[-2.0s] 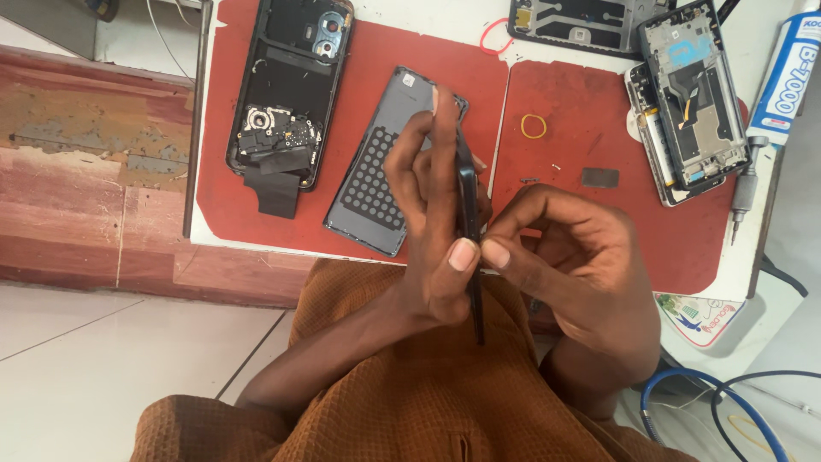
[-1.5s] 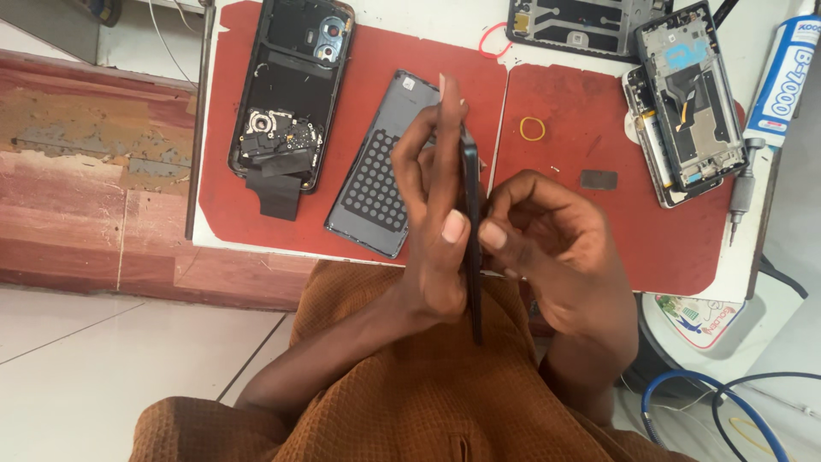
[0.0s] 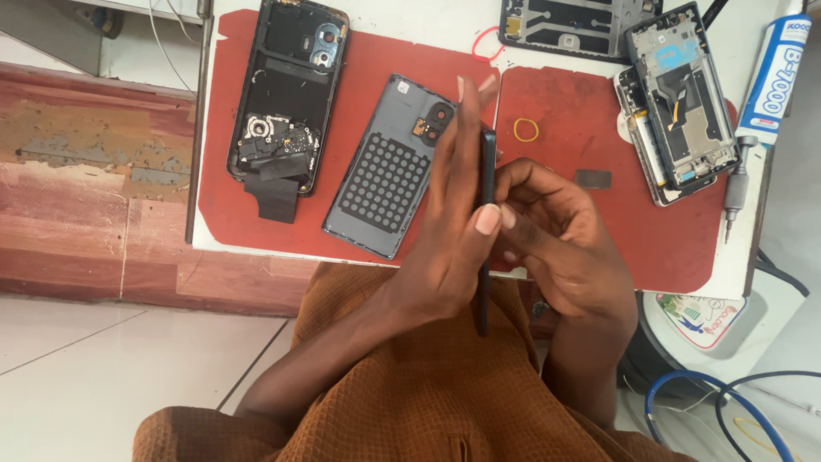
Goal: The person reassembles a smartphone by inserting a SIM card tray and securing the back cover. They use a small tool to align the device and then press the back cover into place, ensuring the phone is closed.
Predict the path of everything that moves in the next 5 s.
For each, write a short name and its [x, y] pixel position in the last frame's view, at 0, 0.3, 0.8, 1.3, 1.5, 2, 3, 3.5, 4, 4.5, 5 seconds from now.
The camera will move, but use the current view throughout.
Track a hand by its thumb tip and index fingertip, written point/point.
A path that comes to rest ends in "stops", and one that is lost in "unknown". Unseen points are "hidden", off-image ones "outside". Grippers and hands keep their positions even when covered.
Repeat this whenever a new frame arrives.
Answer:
left hand: [490, 211]/[455, 100] [501, 209]/[477, 108] [503, 218]/[493, 117] [468, 195]/[464, 89] [469, 201]/[463, 97] [480, 213]/[482, 100] [474, 216]/[482, 104] [468, 226]/[482, 115] [474, 229]/[485, 117] [480, 232]/[499, 120] [479, 232]/[497, 124]
right hand: [503, 214]/[498, 201] [513, 210]/[508, 201] [514, 221]/[513, 205] [498, 205]/[499, 191] [497, 212]/[498, 197] [496, 222]/[501, 202] [493, 225]/[496, 208] [498, 230]/[499, 214] [499, 237]/[498, 221] stops

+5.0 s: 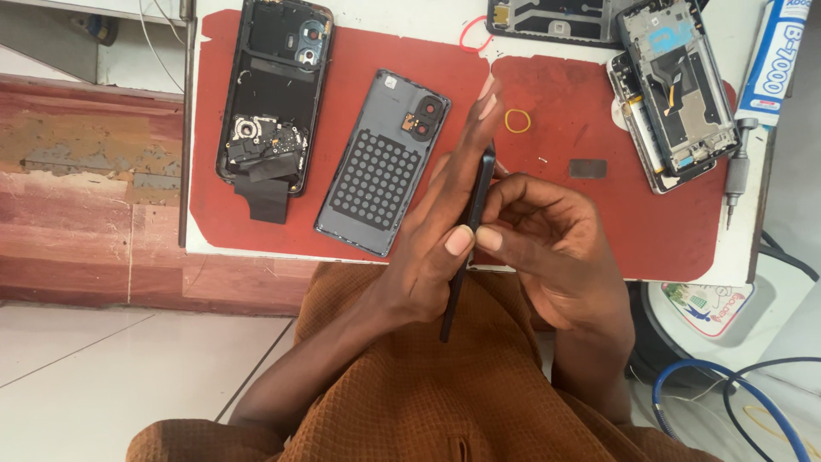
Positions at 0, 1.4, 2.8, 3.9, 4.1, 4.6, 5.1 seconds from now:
black smartphone with working screen and exposed battery: [467, 246] [479, 233] [531, 203] [511, 183] [513, 185] [515, 195] [510, 198]
left hand: [458, 230]/[478, 118] [461, 196]/[470, 105] [389, 134]/[447, 101] [433, 149]/[459, 109] [437, 150]/[461, 108] [446, 160]/[464, 116] [439, 153]/[460, 117]
right hand: [491, 234]/[486, 216] [486, 226]/[491, 154] [604, 193]/[505, 169] [582, 166]/[487, 134] [582, 159]/[482, 137] [586, 163]/[477, 156] [582, 165]/[470, 154]

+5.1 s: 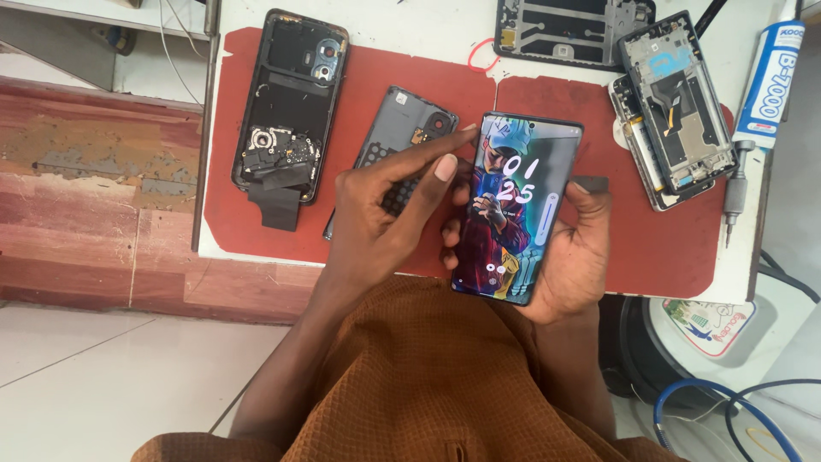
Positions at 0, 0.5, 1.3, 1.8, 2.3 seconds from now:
black smartphone with working screen and exposed battery: [514, 209] [513, 212] [536, 201] [588, 173] [505, 162]
left hand: [449, 164]/[469, 132] [450, 164]/[475, 136] [323, 123]/[356, 99] [416, 159]/[441, 140] [470, 166]/[477, 115]
right hand: [584, 179]/[477, 167] [585, 168]/[475, 166] [603, 177]/[523, 125] [669, 165]/[595, 116] [529, 159]/[554, 99]

